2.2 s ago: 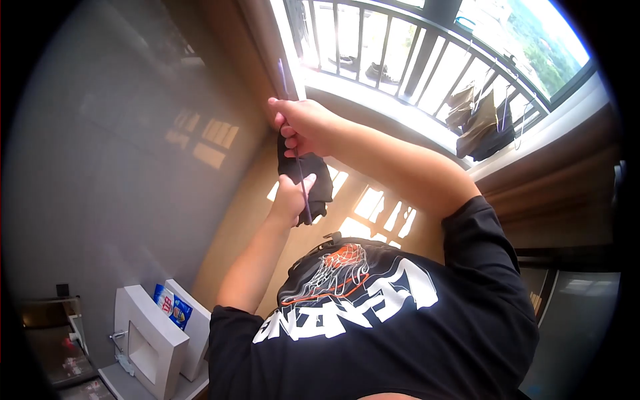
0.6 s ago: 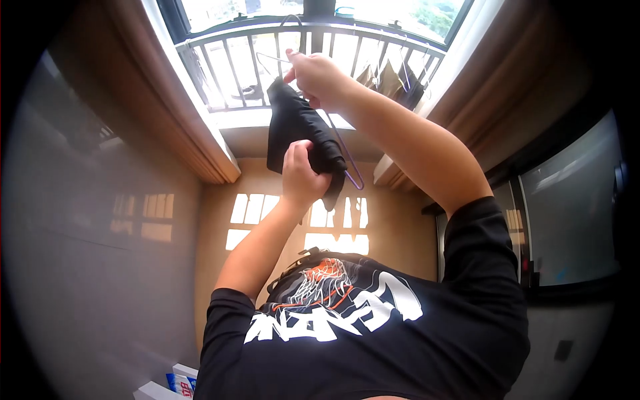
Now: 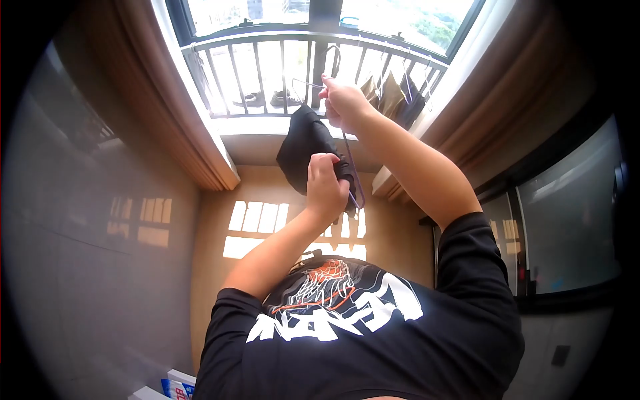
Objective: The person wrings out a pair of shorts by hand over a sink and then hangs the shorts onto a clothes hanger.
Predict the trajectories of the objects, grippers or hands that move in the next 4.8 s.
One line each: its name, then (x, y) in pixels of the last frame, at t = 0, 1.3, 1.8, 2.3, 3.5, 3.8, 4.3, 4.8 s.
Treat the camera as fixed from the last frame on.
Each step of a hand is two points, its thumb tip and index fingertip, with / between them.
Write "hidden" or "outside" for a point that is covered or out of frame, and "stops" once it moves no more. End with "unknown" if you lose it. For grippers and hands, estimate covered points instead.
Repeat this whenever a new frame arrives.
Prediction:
black shorts: (305, 150) (362, 105) (341, 78) (331, 51) (339, 68) (349, 80) (359, 69) (350, 61)
purple wire hanger: (332, 125) (375, 66) (364, 50) (352, 43) (344, 40) (356, 39) (373, 45) (381, 58)
left hand: (342, 178)/(335, 160) (340, 79)/(343, 82) (324, 39)/(326, 43) (325, 58)/(322, 52) (328, 59)/(327, 51) (343, 44)/(345, 45) (350, 66)/(350, 59) (336, 76)/(339, 71)
right hand: (324, 76)/(320, 93) (381, 41)/(384, 59) (380, 35)/(377, 48) (359, 32)/(356, 38) (357, 28)/(354, 33) (375, 27)/(370, 34) (388, 35)/(382, 41) (394, 39)/(393, 46)

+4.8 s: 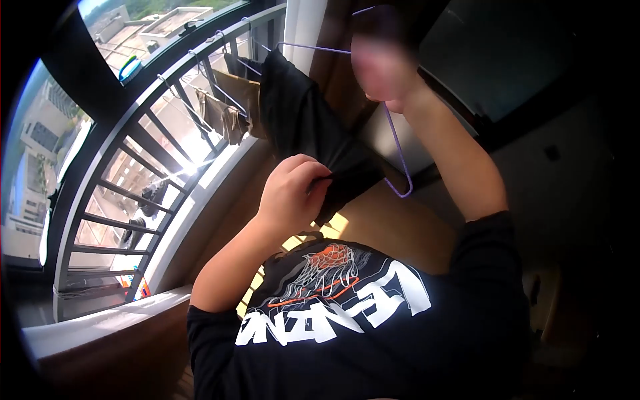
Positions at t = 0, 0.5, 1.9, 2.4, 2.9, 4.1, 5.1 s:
black shorts: (312, 135) (298, 146) (439, 234) (498, 303) (536, 295) (569, 270) (556, 286)
purple wire hanger: (355, 95) (347, 66) (516, 241) (543, 304) (507, 319) (518, 283) (481, 274)
left hand: (321, 185)/(322, 175) (207, 254)/(201, 256) (360, 212)/(355, 205) (522, 282)/(526, 264) (551, 277)/(550, 277) (571, 263)/(572, 265) (569, 286)/(565, 296)
right hand: (354, 45)/(364, 62) (338, 16)/(355, 36) (543, 225)/(540, 244) (567, 306)/(556, 315) (522, 323)/(515, 326) (530, 285)/(526, 284) (501, 291)/(497, 291)

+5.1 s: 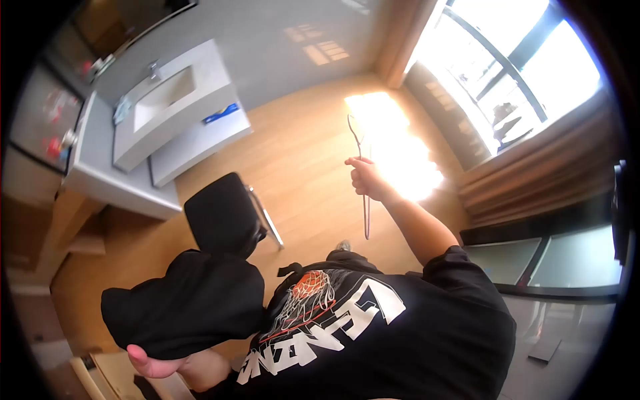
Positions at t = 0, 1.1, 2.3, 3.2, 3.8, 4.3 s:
black shorts: (190, 303) (473, 38) (486, 40) (475, 25) (462, 49) (455, 56)
purple wire hanger: (363, 185) (500, 80) stops
left hand: (127, 349)/(123, 300) (464, 21)/(466, 21) (490, 32)/(492, 30) (456, 12)/(460, 19) (452, 28)/(457, 36) (421, 52)/(420, 56)
right hand: (350, 160)/(350, 161) (511, 67)/(507, 66) (486, 49)/(481, 50) (486, 29)/(486, 30) (481, 67)/(481, 70) (481, 74)/(480, 74)

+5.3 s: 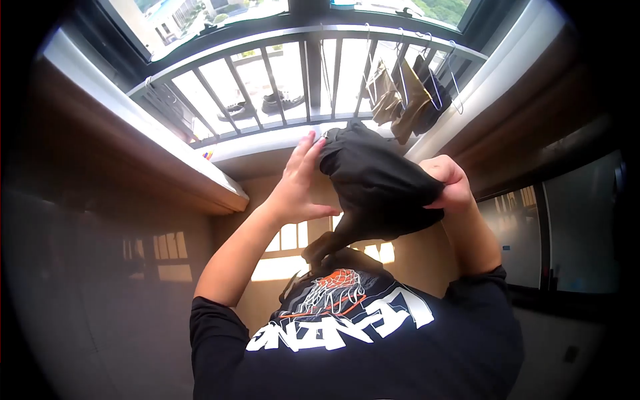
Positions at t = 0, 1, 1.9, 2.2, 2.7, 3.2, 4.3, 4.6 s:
black shorts: (378, 185) (435, 138) (467, 146) (495, 163) (400, 311) outside (214, 352) (308, 328)
purple wire hanger: (325, 75) (325, 75) (323, 95) (381, 138) (376, 273) (326, 382) (297, 345) (295, 323)
left hand: (334, 207)/(325, 154) (355, 108)/(338, 90) (327, 124)/(324, 126) (374, 203)/(359, 167) (347, 338)/(312, 308) outside unknown
right hand: (432, 208)/(413, 195) (471, 144)/(457, 125) (499, 137)/(463, 122) (540, 150)/(492, 113) (454, 276)/(368, 274) (371, 390)/(348, 392) (316, 341)/(300, 335) (294, 291)/(286, 308)

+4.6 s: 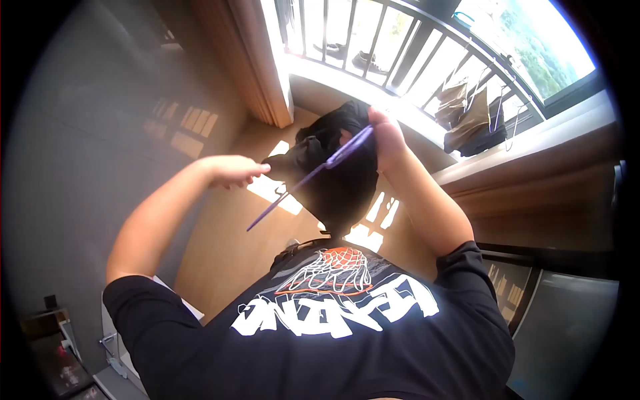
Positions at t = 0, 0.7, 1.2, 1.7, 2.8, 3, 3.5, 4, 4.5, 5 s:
black shorts: (335, 170) (332, 158) (279, 122) (276, 162) (290, 130) (311, 124) (364, 135) (383, 144) (427, 131) (419, 132)
purple wire hanger: (320, 170) (347, 162) (287, 94) (291, 122) (311, 58) (330, 56) (393, 63) (455, 77) (454, 66) (449, 74)
left hand: (268, 168)/(257, 179) (284, 161)/(289, 175) (208, 102)/(213, 119) (225, 139)/(229, 149) (207, 108)/(211, 103) (261, 150)/(250, 144) (275, 92)/(270, 82) (332, 37)/(322, 45) (437, 159)/(436, 128) (423, 63)/(413, 60)
right hand: (359, 114)/(345, 120) (375, 97)/(373, 118) (330, 48)/(315, 57) (341, 83)/(309, 83) (335, 19)/(336, 25) (348, 14)/(359, 19) outside/(415, 23) (483, 40)/(495, 84) (459, 8)/(471, 43) (440, 14)/(447, 43)

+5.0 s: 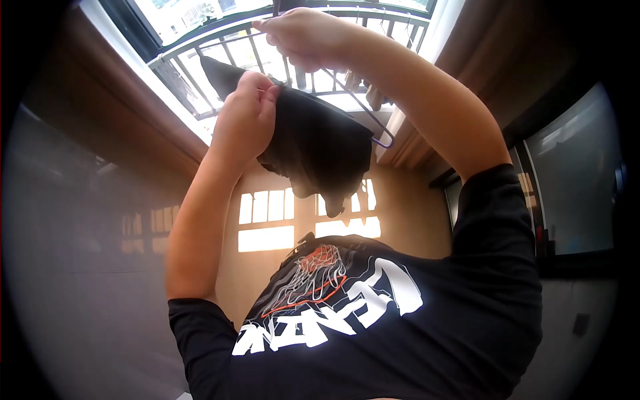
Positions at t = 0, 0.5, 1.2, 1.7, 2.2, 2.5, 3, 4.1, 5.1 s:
black shorts: (305, 140) (305, 151) (313, 120) (341, 109) (349, 122) (356, 122) (350, 107) (239, 95) (216, 61)
purple wire hanger: (300, 75) (319, 85) (308, 55) (343, 18) (379, 41) (374, 52) (375, 43) (249, 47) (212, 26)
left hand: (272, 87)/(266, 88) (267, 116)/(251, 97) (264, 112)/(264, 108) (281, 109)/(258, 102) (295, 120)/(313, 118) (311, 112)/(327, 107) (273, 91)/(272, 96) (206, 83)/(207, 89) (196, 59)/(195, 64)
right hand: (258, 35)/(280, 53) (265, 25)/(288, 41) outside outside outside/(397, 9) (389, 10)/(394, 30) (389, 7)/(392, 20) (243, 75)/(249, 76) (202, 12)/(203, 18)

